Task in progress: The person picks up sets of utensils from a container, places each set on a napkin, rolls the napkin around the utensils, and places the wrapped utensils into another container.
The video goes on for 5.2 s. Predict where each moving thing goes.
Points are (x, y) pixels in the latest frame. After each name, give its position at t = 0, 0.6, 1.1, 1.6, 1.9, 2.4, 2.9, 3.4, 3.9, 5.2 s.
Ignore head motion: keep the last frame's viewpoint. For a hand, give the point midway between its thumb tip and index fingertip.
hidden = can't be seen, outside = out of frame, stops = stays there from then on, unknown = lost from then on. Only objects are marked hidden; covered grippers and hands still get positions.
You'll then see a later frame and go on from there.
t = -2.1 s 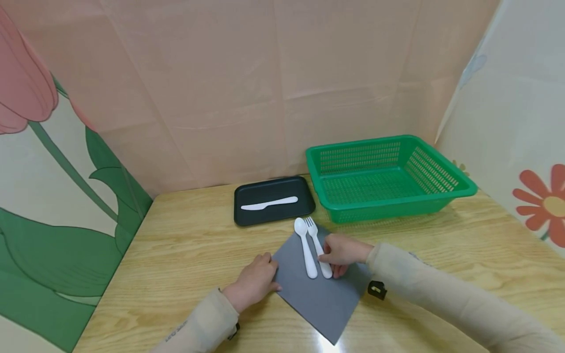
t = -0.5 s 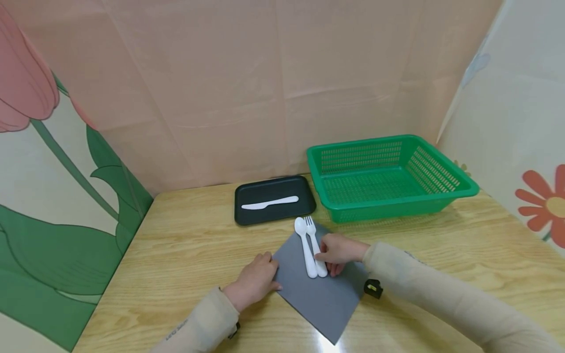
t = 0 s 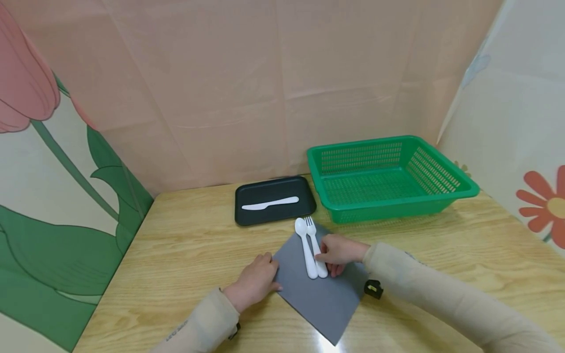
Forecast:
right hand: (329, 259) (330, 260) (330, 259) (331, 257) (331, 256) (330, 254) (322, 244) (307, 227) (296, 213) (292, 201)

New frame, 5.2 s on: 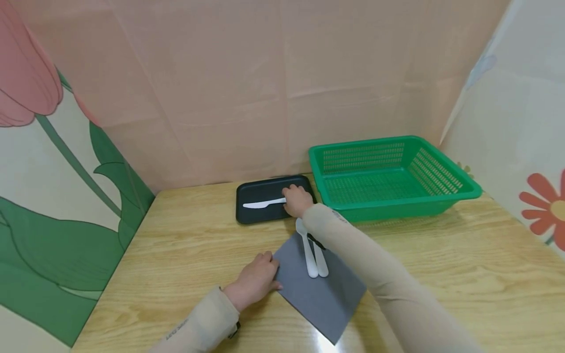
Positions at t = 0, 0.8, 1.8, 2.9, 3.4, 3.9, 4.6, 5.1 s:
white plastic knife: (271, 202) (271, 202) (271, 202) (271, 199) (271, 196) (270, 193) (268, 189) (269, 187)

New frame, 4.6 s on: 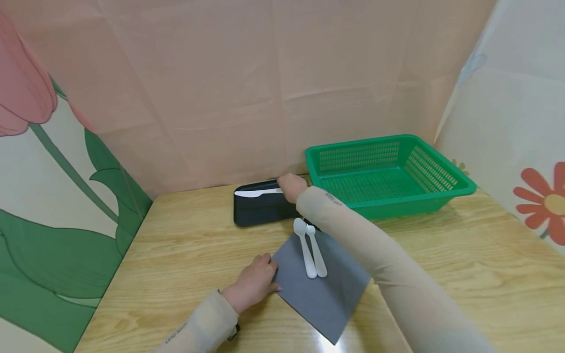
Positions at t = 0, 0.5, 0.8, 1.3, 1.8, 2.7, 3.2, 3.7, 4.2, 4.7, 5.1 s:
white plastic knife: (264, 191) (265, 188) (265, 187) (266, 185) (268, 185) (271, 185) (273, 186) (274, 187) stops
right hand: (295, 188) (297, 185) (297, 185) (297, 184) (301, 185) (304, 186) (306, 187) (307, 188) (310, 192) stops

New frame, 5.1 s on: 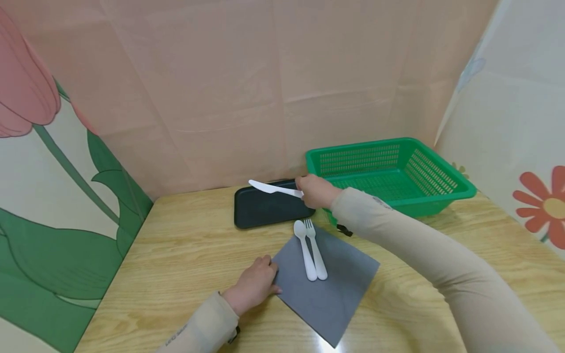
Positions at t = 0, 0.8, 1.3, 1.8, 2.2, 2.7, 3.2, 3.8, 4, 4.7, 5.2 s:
white plastic knife: (279, 189) (282, 189) (285, 191) (288, 193) (290, 194) (293, 196) (296, 196) (299, 198) (299, 199) (301, 204) (304, 208)
right hand: (311, 196) (314, 199) (317, 201) (320, 205) (323, 206) (326, 208) (330, 210) (331, 213) (331, 215) (333, 220) (334, 226)

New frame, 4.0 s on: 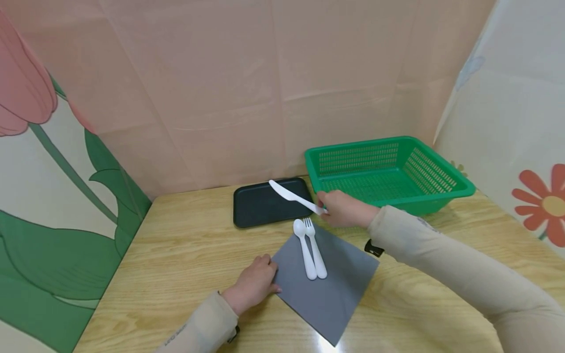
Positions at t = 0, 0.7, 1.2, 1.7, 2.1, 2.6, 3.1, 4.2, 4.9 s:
white plastic knife: (298, 198) (300, 203) (303, 207) (308, 211) (310, 213) (311, 215) (312, 218) (316, 224) (321, 230)
right hand: (331, 214) (333, 219) (334, 225) (338, 230) (339, 231) (340, 234) (341, 237) (343, 243) (345, 250)

